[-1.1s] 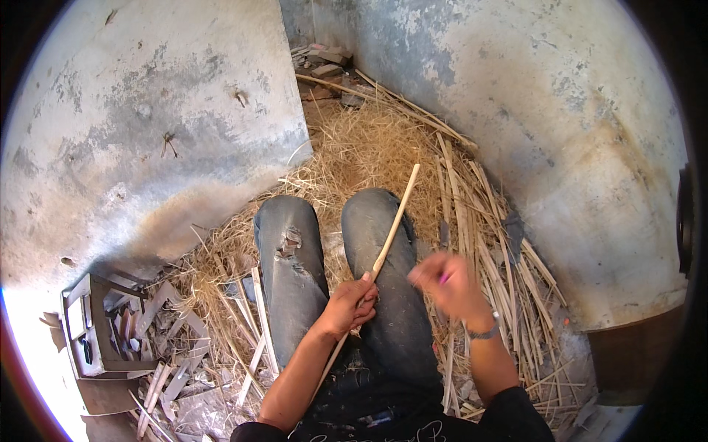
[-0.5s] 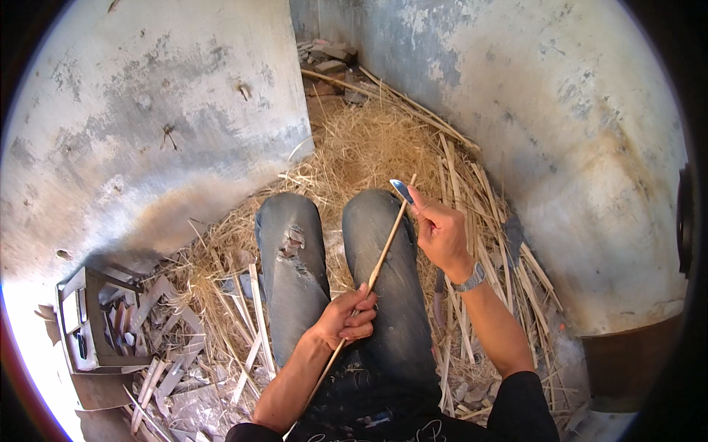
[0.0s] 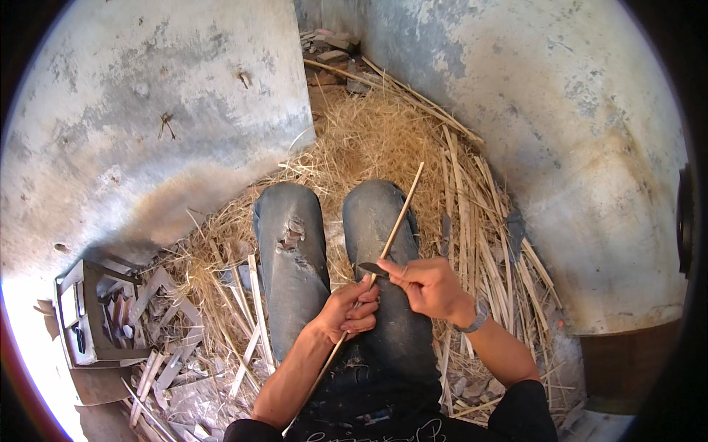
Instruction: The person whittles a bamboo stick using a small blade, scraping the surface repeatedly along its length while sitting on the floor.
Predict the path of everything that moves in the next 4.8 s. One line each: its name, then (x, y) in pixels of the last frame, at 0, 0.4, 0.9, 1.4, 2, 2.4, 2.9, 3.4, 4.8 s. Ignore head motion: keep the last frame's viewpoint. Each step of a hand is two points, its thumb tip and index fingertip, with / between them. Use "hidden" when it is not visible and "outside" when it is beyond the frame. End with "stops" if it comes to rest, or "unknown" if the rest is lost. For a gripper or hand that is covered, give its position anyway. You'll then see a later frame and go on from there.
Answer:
long thin bamboo strip: (373, 280) (377, 282) (375, 285) (375, 282) (376, 282) (384, 282) (372, 282) (375, 280) (390, 278)
small knife with pink handle: (386, 274) (416, 209) (408, 246) (407, 243) (419, 260) (420, 260) (487, 214) (395, 235) (428, 200)
left hand: (365, 271)/(359, 302) (373, 272)/(366, 303) (370, 275)/(364, 305) (371, 272)/(365, 303) (371, 272)/(364, 303) (381, 280)/(377, 309) (365, 268)/(361, 299) (370, 269)/(367, 302) (387, 270)/(379, 301)
right hand: (406, 269)/(388, 247) (426, 219)/(419, 194) (421, 247)/(414, 225) (418, 254)/(406, 231) (419, 267)/(407, 254) (402, 267)/(416, 275) (468, 222)/(472, 213) (405, 240)/(396, 221) (437, 209)/(433, 189)

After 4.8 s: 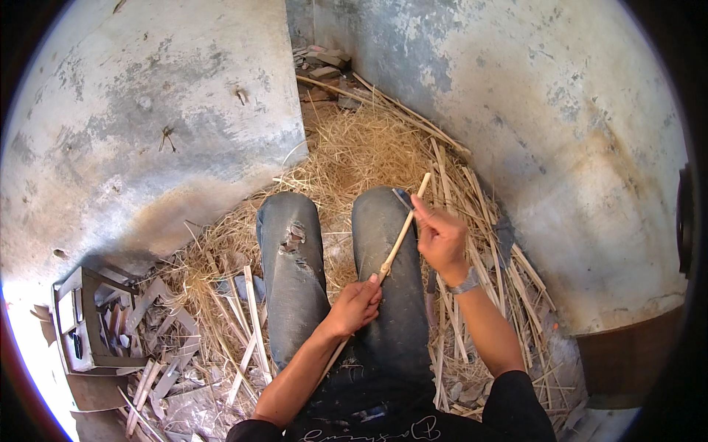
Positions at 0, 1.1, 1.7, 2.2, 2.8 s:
small knife with pink handle: (412, 207) (411, 269) (461, 231) (413, 189) (410, 261)
right hand: (420, 215)/(415, 196) (392, 273)/(409, 280) (443, 239)/(449, 234) (420, 201)/(414, 178) (410, 266)/(404, 250)

